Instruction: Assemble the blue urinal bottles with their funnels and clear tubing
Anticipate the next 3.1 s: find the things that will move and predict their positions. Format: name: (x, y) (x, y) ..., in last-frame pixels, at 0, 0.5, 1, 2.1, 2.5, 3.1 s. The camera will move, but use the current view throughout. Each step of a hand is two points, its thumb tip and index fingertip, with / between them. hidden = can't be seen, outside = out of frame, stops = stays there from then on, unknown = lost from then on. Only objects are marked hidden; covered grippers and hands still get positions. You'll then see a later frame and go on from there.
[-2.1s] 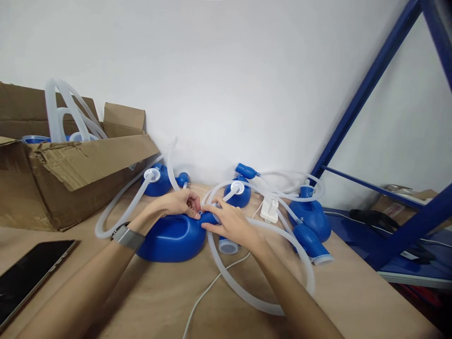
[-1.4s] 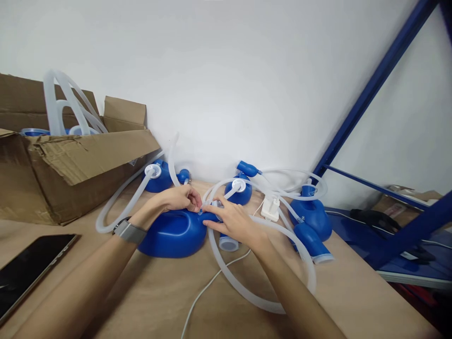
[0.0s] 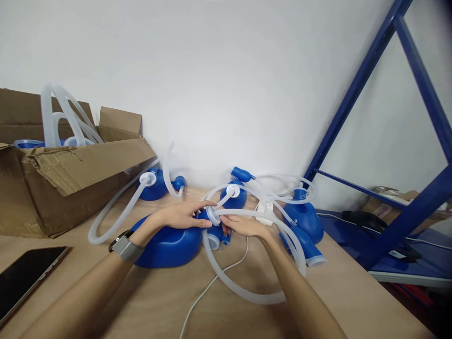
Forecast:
blue urinal bottle: (168, 245) (169, 244) (168, 244) (117, 240) stops
blue funnel with white lid: hidden (216, 226) (216, 225) (232, 212) (188, 189) (200, 202)
clear corrugated tube: hidden (252, 297) (252, 297) (252, 297) (252, 297) (241, 273)
left hand: (212, 222)/(216, 205) (208, 233)/(216, 206) (207, 233)/(216, 212) (209, 228)/(221, 185) (193, 185)/(186, 166) (206, 190)/(199, 183)

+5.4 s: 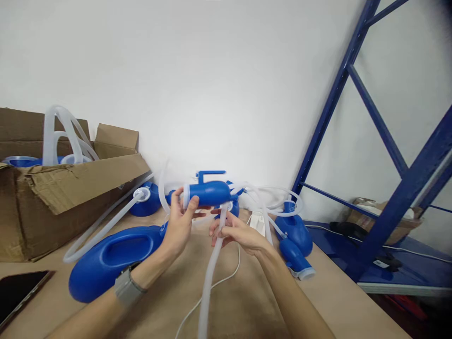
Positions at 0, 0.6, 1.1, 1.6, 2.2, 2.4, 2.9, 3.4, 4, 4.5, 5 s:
blue funnel with white lid: (208, 194) (207, 195) (198, 189) (197, 180) (198, 182) (197, 184) (186, 178) (187, 181) (189, 181) (191, 195) (190, 201)
clear corrugated tube: (208, 278) (247, 274) (293, 282) (308, 273) (312, 289) (315, 304) outside (144, 290) (151, 287) (148, 281) (151, 282)
left hand: (196, 192)/(188, 188) (202, 198)/(189, 190) (190, 191)/(183, 186) (183, 176)/(181, 184) (185, 180)/(177, 182) (185, 183)/(179, 185) (174, 183)/(165, 181) (175, 183)/(168, 184) (178, 177)/(171, 176) (181, 197)/(177, 181) unknown
right hand: (215, 229)/(210, 215) (237, 198)/(233, 203) (233, 243)/(220, 236) (235, 231)/(223, 218) (239, 221)/(232, 215) (228, 219)/(225, 215) (199, 219)/(197, 202) (214, 223)/(209, 219) (227, 237)/(224, 233) (222, 213)/(220, 216) (221, 220)/(222, 214)

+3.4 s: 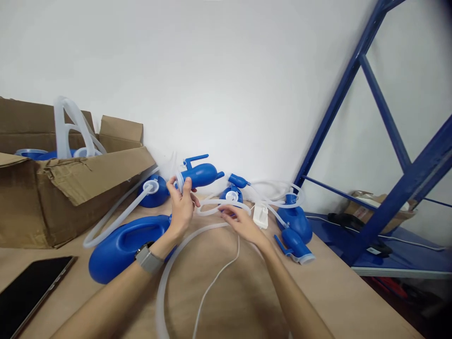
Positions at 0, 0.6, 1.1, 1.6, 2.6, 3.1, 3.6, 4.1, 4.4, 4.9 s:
blue funnel with white lid: (199, 175) (202, 175) (206, 188) (206, 194) (205, 209) (217, 217) (215, 207) (218, 207) (223, 214) (216, 196)
clear corrugated tube: (166, 273) (167, 270) (170, 265) (173, 266) (174, 268) (180, 268) (176, 269) (178, 268) (177, 270) (177, 262)
left hand: (189, 177)/(181, 178) (193, 171)/(184, 170) (197, 190)/(191, 175) unknown
right hand: (224, 214)/(218, 211) (235, 227)/(231, 224) (233, 205)/(230, 208) (232, 212)/(233, 206) (239, 203)/(239, 206) (243, 203)/(244, 214) (247, 201)/(246, 207) (237, 216)/(237, 222) (240, 222)/(232, 226) (238, 202)/(232, 201)

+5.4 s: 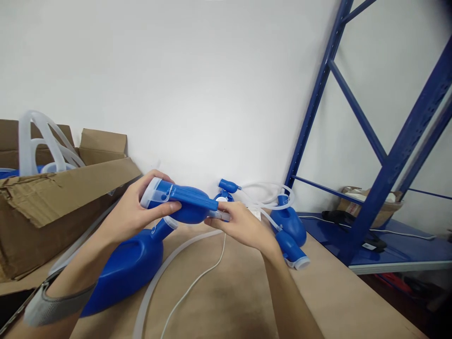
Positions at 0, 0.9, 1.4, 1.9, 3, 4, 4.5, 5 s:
blue funnel with white lid: (180, 202) (183, 206) (145, 176) (164, 191) (161, 191) (83, 156) (112, 212) (127, 224)
clear corrugated tube: (150, 287) (150, 288) (273, 242) (280, 250) (275, 253) (271, 280) (272, 286) (269, 293)
left hand: (180, 202)/(172, 186) (187, 195)/(167, 191) (137, 164)/(120, 168) (159, 176)/(146, 174) (162, 178)/(148, 178) (63, 142)/(41, 153) (112, 209)/(121, 211) (117, 236)/(128, 246)
right hand: (206, 218)/(206, 221) (216, 215)/(211, 216) (208, 199)/(198, 195) (201, 202)/(191, 212) (191, 204)/(192, 228) (230, 202)/(248, 169) (236, 192)/(242, 166) (221, 202)/(218, 184)

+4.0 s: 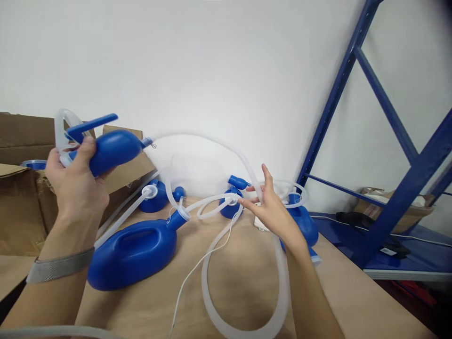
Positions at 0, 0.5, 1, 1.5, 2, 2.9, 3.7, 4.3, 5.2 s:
blue urinal bottle: (134, 252) (134, 252) (134, 252) (134, 252) (134, 252) (134, 252) (134, 252) (134, 252) (173, 224)
blue funnel with white lid: (109, 151) (133, 201) (146, 214) (141, 206) (147, 211) (136, 213) (124, 213) (127, 217) (161, 202)
clear corrugated tube: (281, 273) (285, 279) (277, 284) (290, 278) (321, 255) (315, 245) (289, 255) (234, 250) (221, 243)
left hand: (93, 137)/(76, 147) (134, 199)/(141, 201) (137, 223)/(147, 233) (128, 239)/(140, 236) (129, 236)/(144, 231) (116, 233)/(134, 230) (133, 225)/(121, 196) (129, 221)/(113, 201) (165, 208)/(164, 202)
right hand: (242, 197)/(260, 166) (249, 187)/(254, 162) (234, 197)/(230, 180) (253, 232)/(239, 210) (296, 192)/(297, 181) (355, 202)/(390, 170) (274, 186)/(272, 169) (207, 201)/(193, 201) (202, 203)/(191, 209)

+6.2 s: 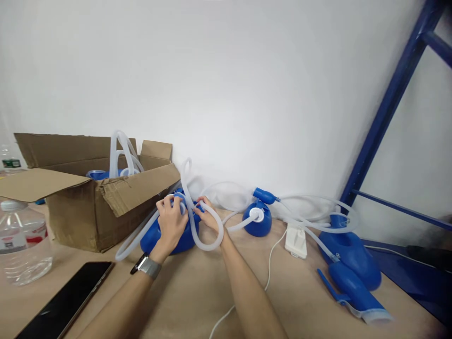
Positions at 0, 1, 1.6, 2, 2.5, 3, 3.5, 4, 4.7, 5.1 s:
blue urinal bottle: (177, 235) (170, 227) stops
clear corrugated tube: (218, 240) (234, 185) stops
blue urinal bottle: (257, 219) (257, 219) (260, 220) (262, 233) (248, 269) (257, 270) stops
blue funnel: (264, 196) (264, 196) (264, 196) (269, 204) (268, 227) (272, 229) (274, 229) (274, 228) (269, 224) (261, 223)
clear corrugated tube: (233, 227) (233, 227) (225, 230) (229, 252) (178, 263) (179, 263) (179, 263) (181, 271) (217, 303) (217, 303)
left hand: (182, 208)/(181, 202) (182, 224)/(178, 206) (191, 234)/(199, 223) (191, 232)/(198, 219) (193, 231)/(203, 221) (191, 234)/(200, 224) (190, 234)/(199, 228) (208, 227)/(212, 226) (253, 216)/(252, 219) (239, 232)/(235, 235)
right hand: (195, 208)/(196, 203) (243, 273)/(236, 261) (249, 220)/(248, 215) (266, 230)/(264, 232) (238, 276)/(221, 246) (265, 220)/(259, 216) (270, 210)/(271, 212) (297, 239)/(295, 233) (283, 242)/(273, 220) (261, 226)/(263, 218)

